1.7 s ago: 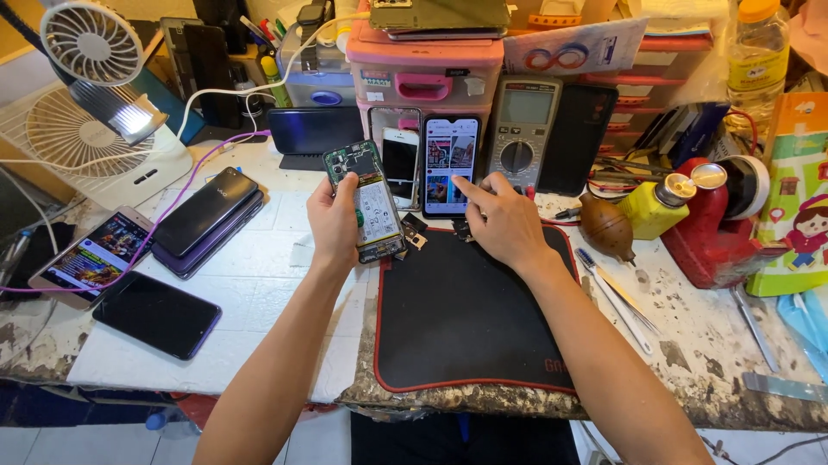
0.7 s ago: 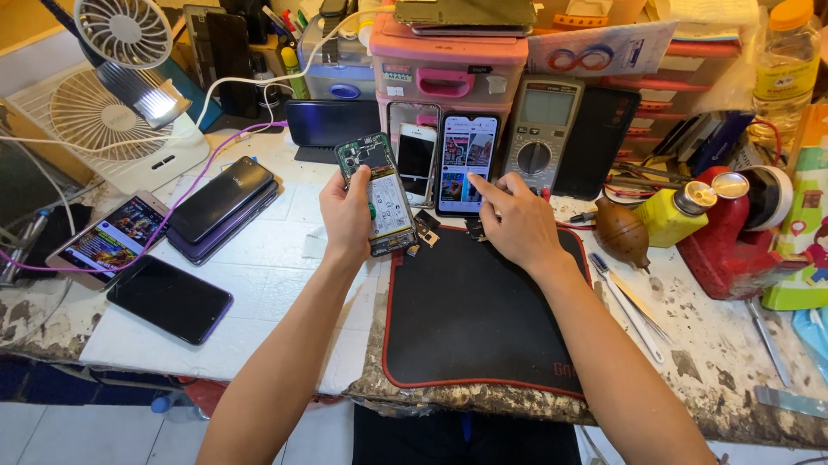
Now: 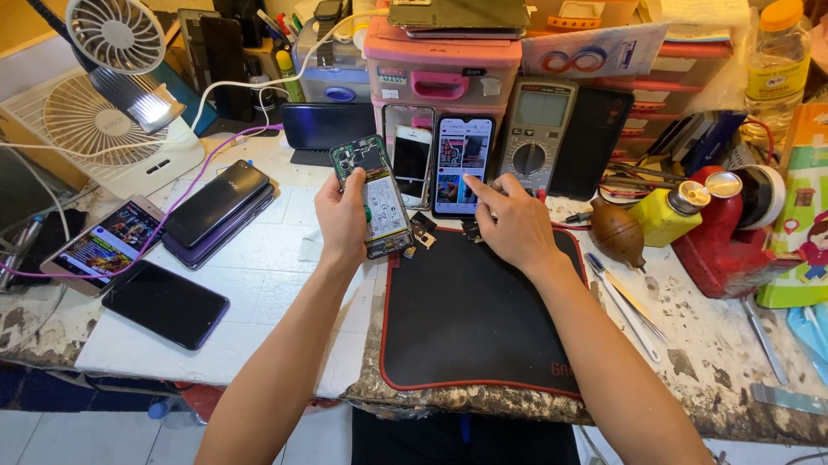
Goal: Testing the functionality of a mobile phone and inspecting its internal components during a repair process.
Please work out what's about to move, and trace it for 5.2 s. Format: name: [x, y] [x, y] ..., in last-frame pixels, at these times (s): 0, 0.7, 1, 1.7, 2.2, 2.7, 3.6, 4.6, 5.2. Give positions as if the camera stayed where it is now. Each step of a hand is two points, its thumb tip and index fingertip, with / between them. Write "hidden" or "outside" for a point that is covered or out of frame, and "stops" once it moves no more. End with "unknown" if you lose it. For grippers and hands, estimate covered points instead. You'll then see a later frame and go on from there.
opened green phone with exposed battery and circuit board: [374, 196] [375, 197] [374, 198] [375, 199] [375, 199] [375, 197] [376, 198] [377, 200] [395, 208]
left hand: [361, 169]/[372, 173] [361, 169]/[373, 173] [360, 169]/[371, 173] [361, 171]/[372, 174] [361, 171]/[373, 173] [361, 170]/[372, 174] [361, 171]/[371, 173] [364, 173]/[374, 175] [386, 180]/[397, 178]
right hand: [485, 203]/[467, 181] [488, 201]/[470, 178] [491, 197]/[476, 173] [482, 211]/[459, 196] [499, 193]/[482, 166] [488, 204]/[465, 188] [493, 199]/[473, 176] [478, 204]/[459, 191] [409, 232]/[407, 252]

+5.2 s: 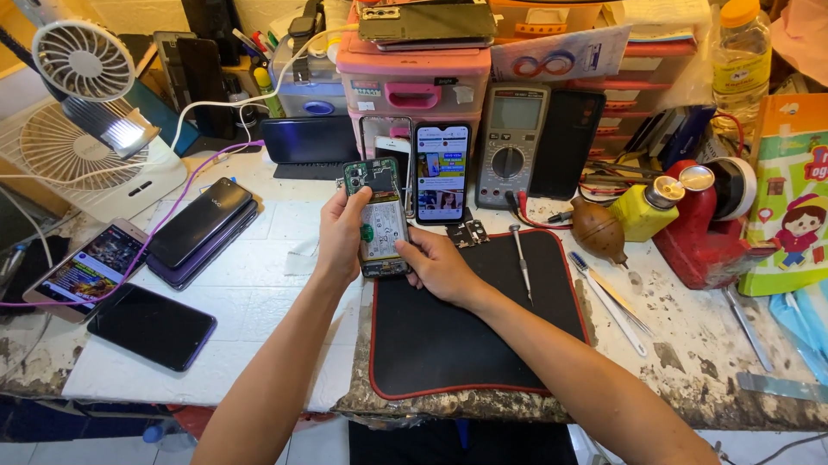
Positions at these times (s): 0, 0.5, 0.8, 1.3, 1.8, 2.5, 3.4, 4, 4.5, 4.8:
left hand: [368, 189]/[378, 187] [366, 190]/[375, 190] [365, 189]/[374, 189] [363, 191]/[374, 188] [353, 188]/[365, 184] stops
right hand: [392, 239]/[392, 259] [390, 242]/[391, 262] [391, 245]/[393, 263] [399, 238]/[398, 263] [494, 186]/[485, 174] [476, 188]/[462, 167] [463, 214]/[449, 206] [475, 199]/[450, 178] [472, 203]/[445, 180] [474, 203]/[449, 186]

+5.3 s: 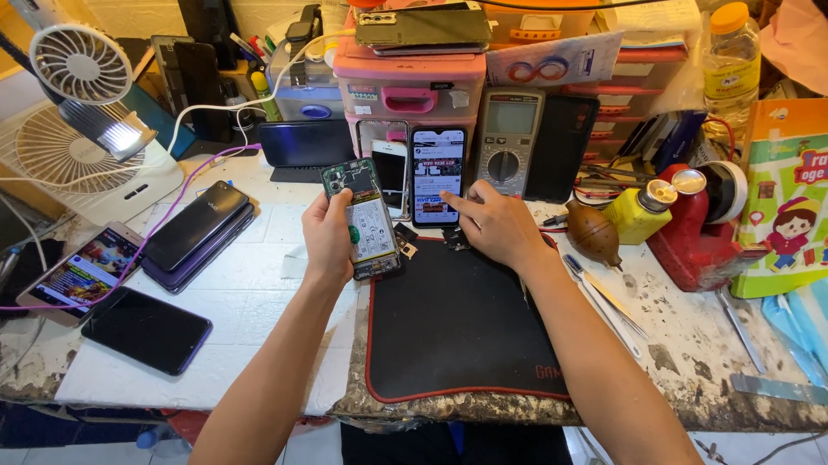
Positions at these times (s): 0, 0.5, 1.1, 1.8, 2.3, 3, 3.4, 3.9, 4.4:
opened green phone with exposed battery and circuit board: [362, 218] [364, 218] [363, 218] [362, 220] [371, 222] [371, 219] [365, 216] [380, 206] [383, 207]
left hand: [348, 191]/[360, 191] [350, 192]/[360, 189] [347, 193]/[359, 191] [347, 193]/[359, 190] [357, 193]/[369, 191] [357, 194]/[372, 192] [351, 188]/[370, 183] [371, 176]/[380, 177] [379, 177]/[393, 175]
right hand: [465, 211]/[441, 197] [464, 212]/[443, 197] [469, 203]/[447, 187] [475, 196]/[452, 176] [416, 239]/[400, 248] [390, 254]/[390, 266] [440, 207]/[439, 203] [452, 182]/[472, 139] [450, 182]/[466, 139]

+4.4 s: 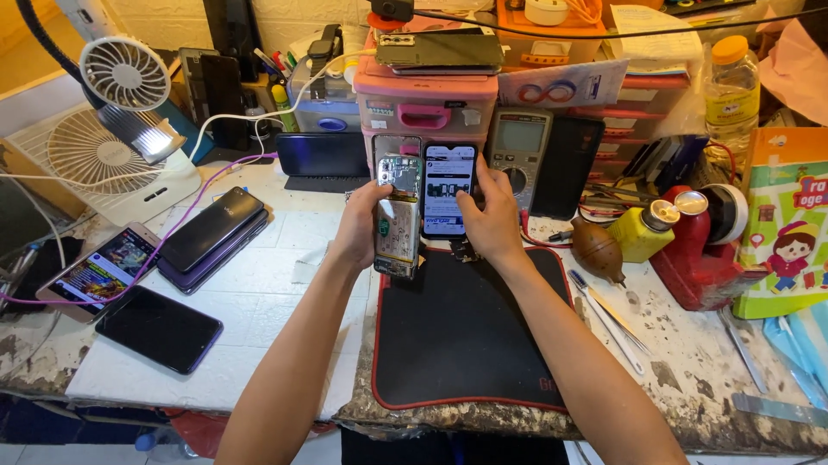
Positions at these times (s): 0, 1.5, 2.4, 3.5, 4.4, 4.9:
left hand: [395, 187]/[408, 185] [397, 181]/[410, 171] [374, 181]/[387, 175] [394, 183]/[407, 179] [395, 185]/[400, 184] [403, 183]/[412, 186]
right hand: [461, 195]/[478, 154] [461, 199]/[480, 156] [450, 206]/[439, 179] [469, 202]/[478, 159] [463, 210]/[481, 162] [460, 211]/[482, 164]

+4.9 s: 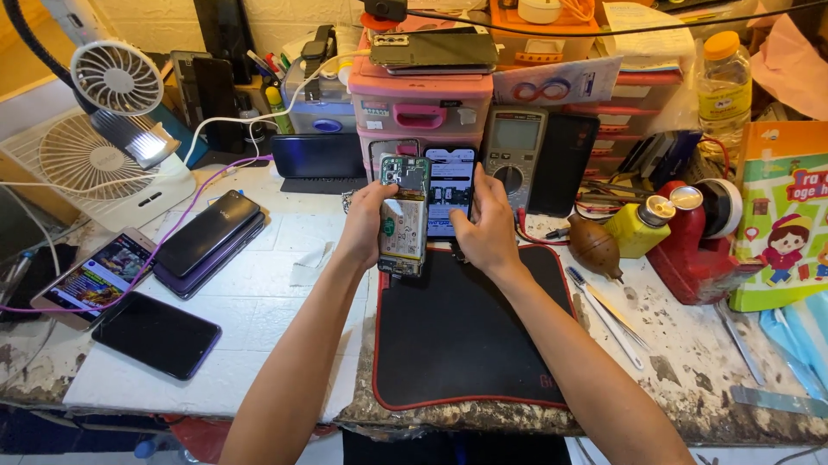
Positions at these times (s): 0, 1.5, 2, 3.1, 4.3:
opened green phone with exposed battery and circuit board: [404, 216] [399, 217] [394, 214] [441, 280] [448, 281]
left hand: [398, 184]/[407, 187] [395, 187]/[406, 189] [383, 191]/[394, 188] [432, 248]/[438, 257] [459, 284]/[465, 273]
right hand: [456, 211]/[477, 164] [457, 195]/[455, 158] [467, 198]/[481, 155] [442, 300]/[429, 289] [445, 298]/[438, 295]

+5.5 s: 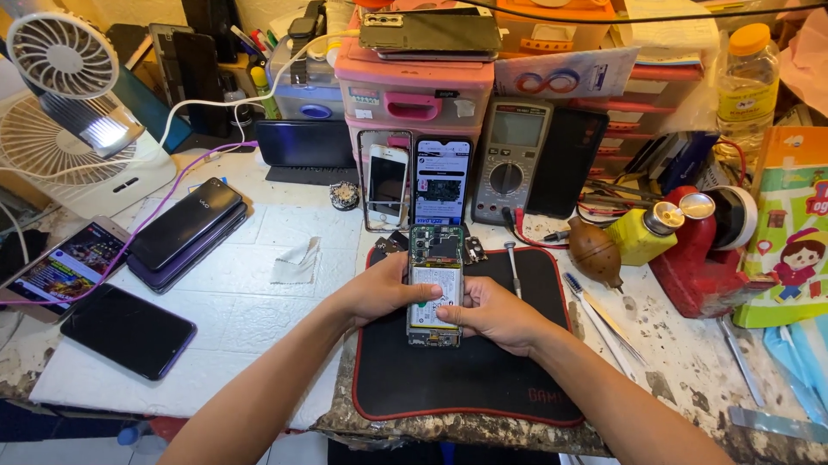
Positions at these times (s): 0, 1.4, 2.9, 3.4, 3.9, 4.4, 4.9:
thin silver precision screwdriver: [516, 278] [494, 258] [476, 271] stops
left hand: [448, 290]/[448, 275] [443, 279]/[447, 259] [442, 265]/[445, 279] [438, 252]/[444, 266] [441, 260]/[446, 273] [439, 255]/[443, 269] [443, 262]/[447, 264]
right hand: [433, 309]/[426, 297] [482, 254]/[474, 241] [460, 271]/[455, 268] [458, 264]/[447, 251] [462, 261]/[455, 265] stops

